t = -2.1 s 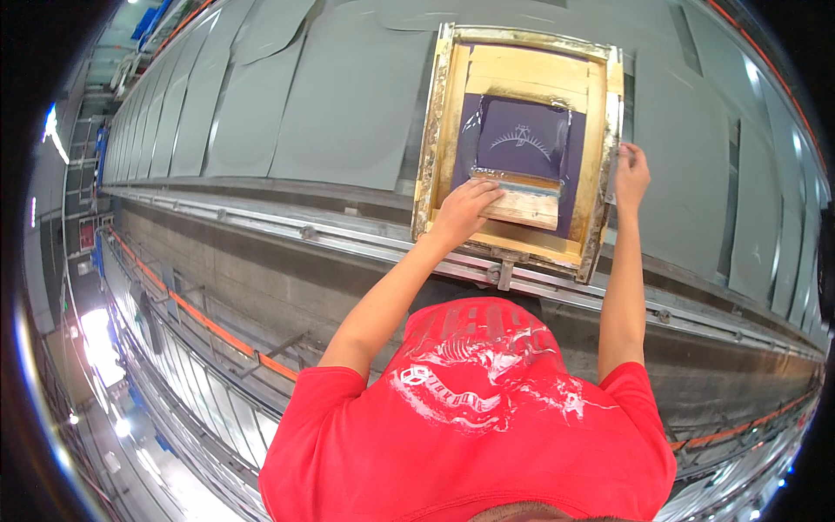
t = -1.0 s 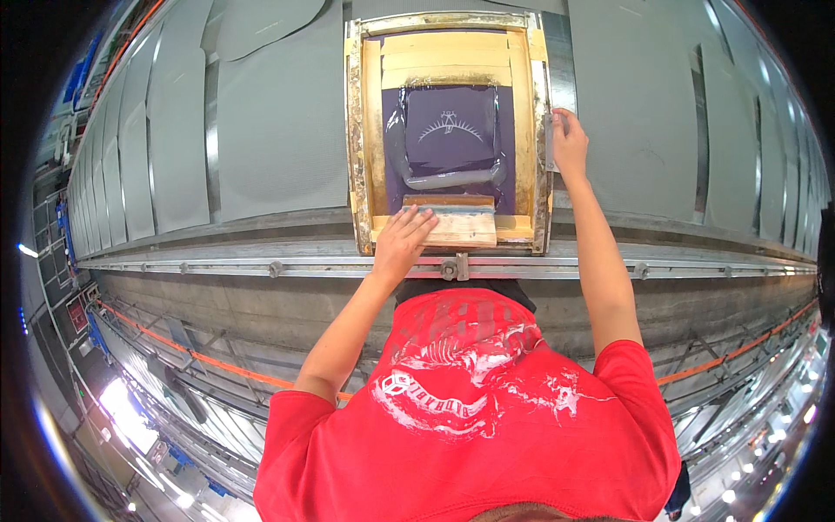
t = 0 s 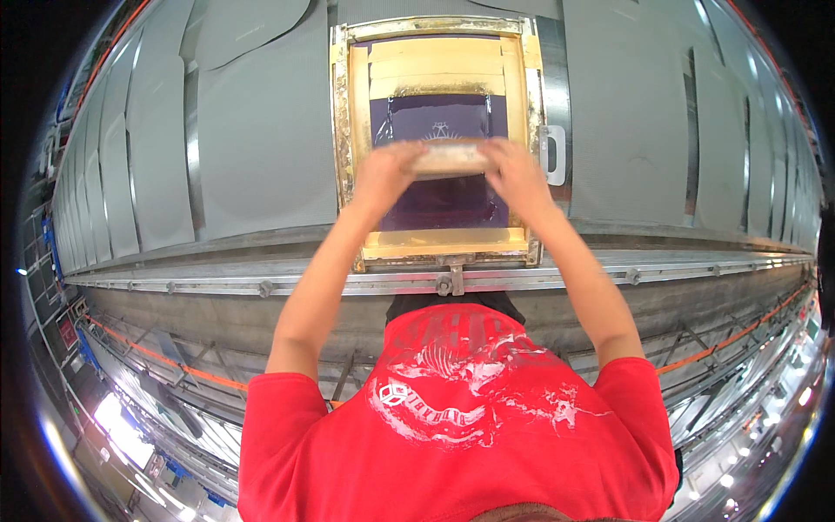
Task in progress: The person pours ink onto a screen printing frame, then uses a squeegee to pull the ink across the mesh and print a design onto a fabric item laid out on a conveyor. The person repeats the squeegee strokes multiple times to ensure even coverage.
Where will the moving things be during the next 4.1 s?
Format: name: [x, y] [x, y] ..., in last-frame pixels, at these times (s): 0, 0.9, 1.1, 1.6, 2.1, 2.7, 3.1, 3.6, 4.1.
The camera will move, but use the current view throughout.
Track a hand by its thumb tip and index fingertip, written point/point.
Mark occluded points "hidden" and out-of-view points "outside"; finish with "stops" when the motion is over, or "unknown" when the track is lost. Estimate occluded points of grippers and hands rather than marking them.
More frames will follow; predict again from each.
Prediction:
wooden-handled squeegee: [447, 159] [453, 196] [460, 200] [449, 197] [434, 241] [440, 107] [444, 151] [446, 188] [444, 200]
left hand: [410, 170]/[427, 145] [421, 208]/[434, 186] [426, 218]/[439, 193] [416, 218]/[430, 192] [404, 253]/[419, 229] [407, 120]/[419, 103] [403, 158]/[418, 139] [410, 189]/[420, 174] [411, 214]/[424, 190]
right hand: [490, 170]/[484, 147] [551, 121]/[550, 115] [567, 112]/[567, 109] [552, 118]/[550, 114] [551, 123]/[549, 119] [478, 126]/[476, 102] [488, 164]/[482, 140] [482, 204]/[480, 177] [561, 109]/[560, 107]

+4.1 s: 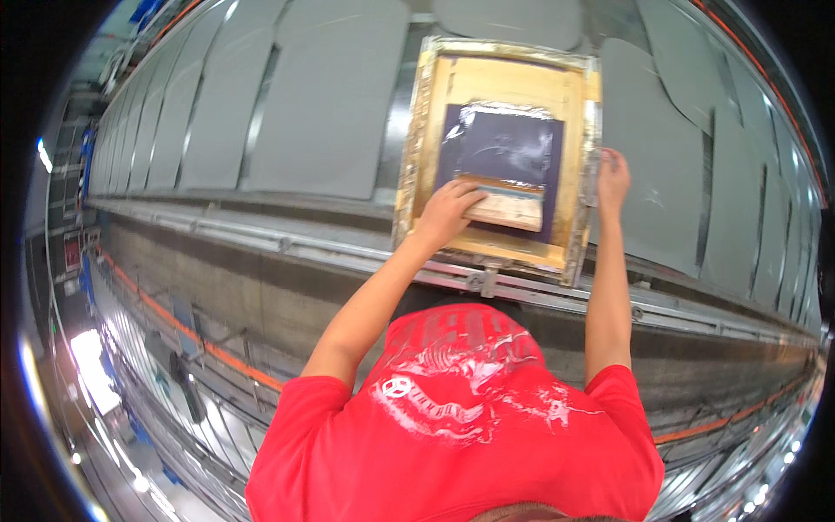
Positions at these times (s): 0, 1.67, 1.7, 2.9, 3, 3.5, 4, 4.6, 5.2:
wooden screen printing frame with purple mesh: [502, 157] [491, 141] [491, 141] [489, 141] [487, 146] [400, 112] [409, 124] [402, 119] [402, 119]
wooden-handled squeegee: [500, 205] [500, 145] [497, 157] [488, 193] [483, 197] [397, 170] [393, 185] [410, 90] [407, 104]
left hand: [468, 212]/[485, 192] [465, 146]/[480, 133] [462, 156]/[477, 143] [455, 197]/[468, 181] [452, 199]/[466, 181] [362, 187]/[374, 163] [354, 200]/[368, 178] [377, 102]/[391, 89] [377, 113]/[389, 97]
right hand: [605, 152]/[604, 151] [528, 165]/[528, 143] [526, 177]/[526, 154] [585, 148]/[585, 145] [590, 141]/[591, 140] [506, 104]/[508, 107] [508, 110]/[509, 111] [436, 102]/[440, 85] [443, 119]/[438, 98]

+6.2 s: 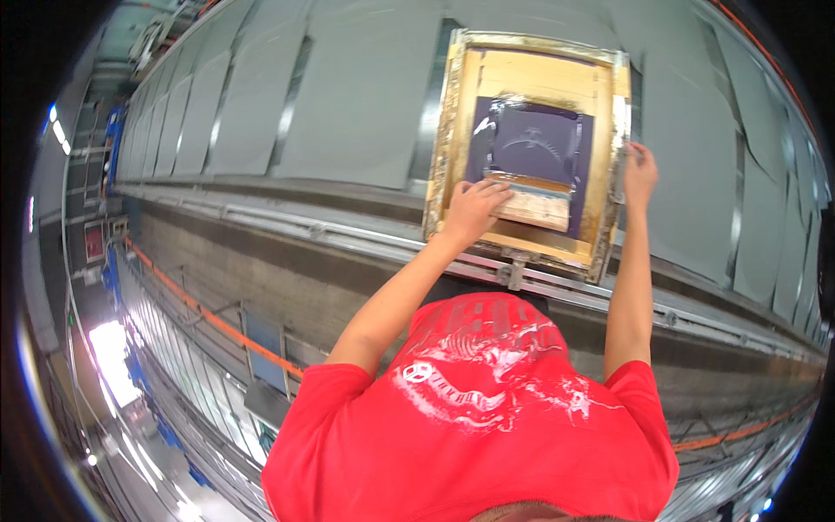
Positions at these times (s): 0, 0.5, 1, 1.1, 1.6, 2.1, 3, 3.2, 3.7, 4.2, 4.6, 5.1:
wooden screen printing frame with purple mesh: [530, 151] [514, 140] [514, 143] [514, 142] [513, 139] [513, 139] [512, 143] [519, 140] [525, 140] [512, 137] [511, 144] [515, 146]
wooden-handled squeegee: [528, 206] [514, 198] [497, 220] [495, 225] [525, 123] [521, 129] [498, 190] [495, 193] [512, 200] [504, 203] [492, 236] [524, 109]
left hand: [492, 214]/[510, 191] [480, 214]/[497, 188] [462, 230]/[482, 207] [461, 231]/[482, 209] [491, 121]/[507, 110] [485, 129]/[502, 117] [461, 197]/[480, 177] [459, 203]/[478, 182] [474, 214]/[490, 194] [470, 211]/[487, 194] [459, 241]/[478, 221] [489, 117]/[502, 106]
right hand: [628, 146]/[629, 145] [611, 149]/[611, 148] [609, 153]/[609, 150] [608, 155]/[610, 150] [551, 148]/[553, 127] [557, 150]/[555, 133] [601, 146]/[601, 146] [604, 143]/[602, 142] [609, 126]/[611, 125] [604, 136]/[604, 134] [607, 143]/[607, 141] [550, 130]/[551, 107]

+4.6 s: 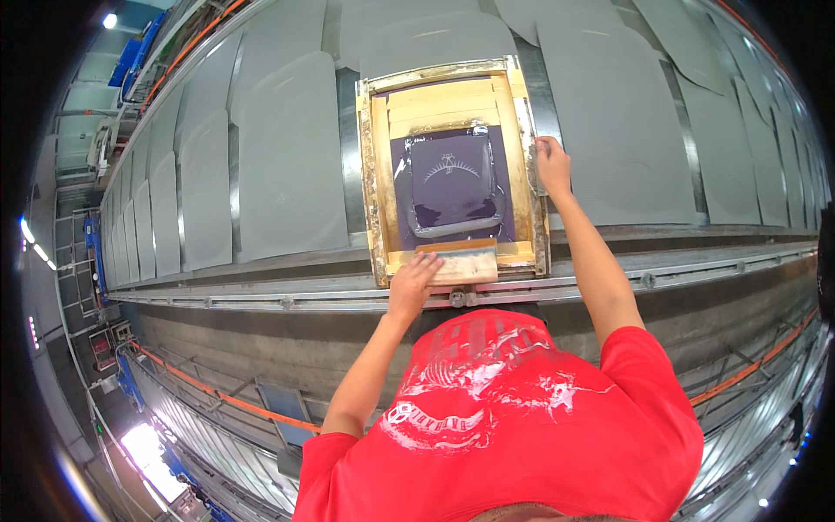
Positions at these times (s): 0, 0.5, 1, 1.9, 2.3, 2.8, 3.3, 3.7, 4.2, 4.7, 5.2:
wooden screen printing frame with purple mesh: [450, 172] [454, 173] [454, 173] [454, 173] [453, 171] [450, 165] [431, 168] [433, 178] [436, 171] stops
wooden-handled squeegee: [457, 265] [450, 138] [456, 194] [449, 141] [470, 230] [468, 224] [448, 220] [443, 234] [438, 190] [438, 201] [441, 153]
left hand: [429, 279]/[439, 256] [421, 156]/[430, 141] [427, 202]/[435, 183] [423, 159]/[430, 143] [441, 245]/[451, 222] [438, 239]/[447, 217] [416, 240]/[427, 218] [411, 257]/[421, 231] [406, 203]/[418, 184] [409, 204]/[420, 189] [411, 161]/[420, 147]
right hand: [537, 141]/[537, 139] [479, 150]/[475, 128] [493, 198]/[483, 178] [543, 142]/[542, 140] [554, 125]/[553, 126] [543, 115]/[541, 112] [520, 143]/[519, 137] [519, 148]/[520, 145] [512, 154]/[521, 140] [472, 210]/[463, 188] [473, 162]/[467, 145]

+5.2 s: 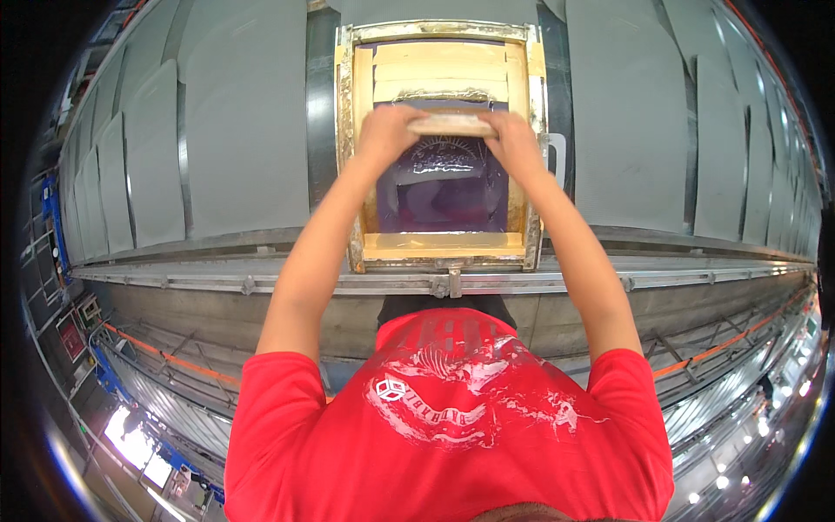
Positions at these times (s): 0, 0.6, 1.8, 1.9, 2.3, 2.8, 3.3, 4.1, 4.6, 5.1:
wooden-handled squeegee: [450, 125] [446, 204] [448, 236] [445, 241] [450, 107] [454, 166] [451, 192] [454, 205] [450, 206] [444, 161]
left hand: [413, 133]/[424, 116] [417, 217]/[427, 195] [416, 251]/[430, 229] [416, 252]/[431, 233] [413, 120]/[426, 105] [416, 168]/[429, 149] [418, 194]/[430, 181] [423, 226]/[434, 200] [417, 225]/[430, 200] [406, 173]/[423, 158]
right hand: [489, 138]/[483, 118] [548, 127]/[552, 122] [552, 131]/[550, 126] [551, 134]/[550, 127] [484, 125]/[489, 104] [490, 176]/[485, 155] [483, 207]/[481, 182] [556, 117]/[553, 114] [546, 130]/[543, 128] [526, 137]/[534, 122]

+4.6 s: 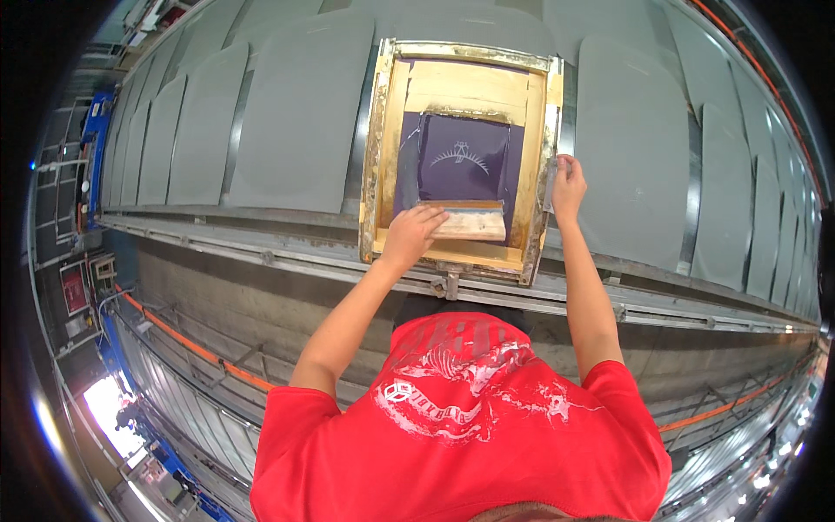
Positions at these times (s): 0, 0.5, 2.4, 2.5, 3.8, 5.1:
wooden-handled squeegee: [463, 222] [462, 178] [465, 224] [465, 229] [460, 203] [438, 136]
left hand: [430, 238]/[445, 214] [425, 185]/[442, 173] [428, 231]/[447, 210] [430, 239]/[449, 218] [429, 214]/[444, 193] [405, 152]/[409, 132]
right hand: [561, 158]/[560, 156] [541, 161]/[550, 148] [567, 146]/[566, 144] [567, 146]/[565, 145] [555, 159]/[556, 151] [561, 147]/[559, 140]

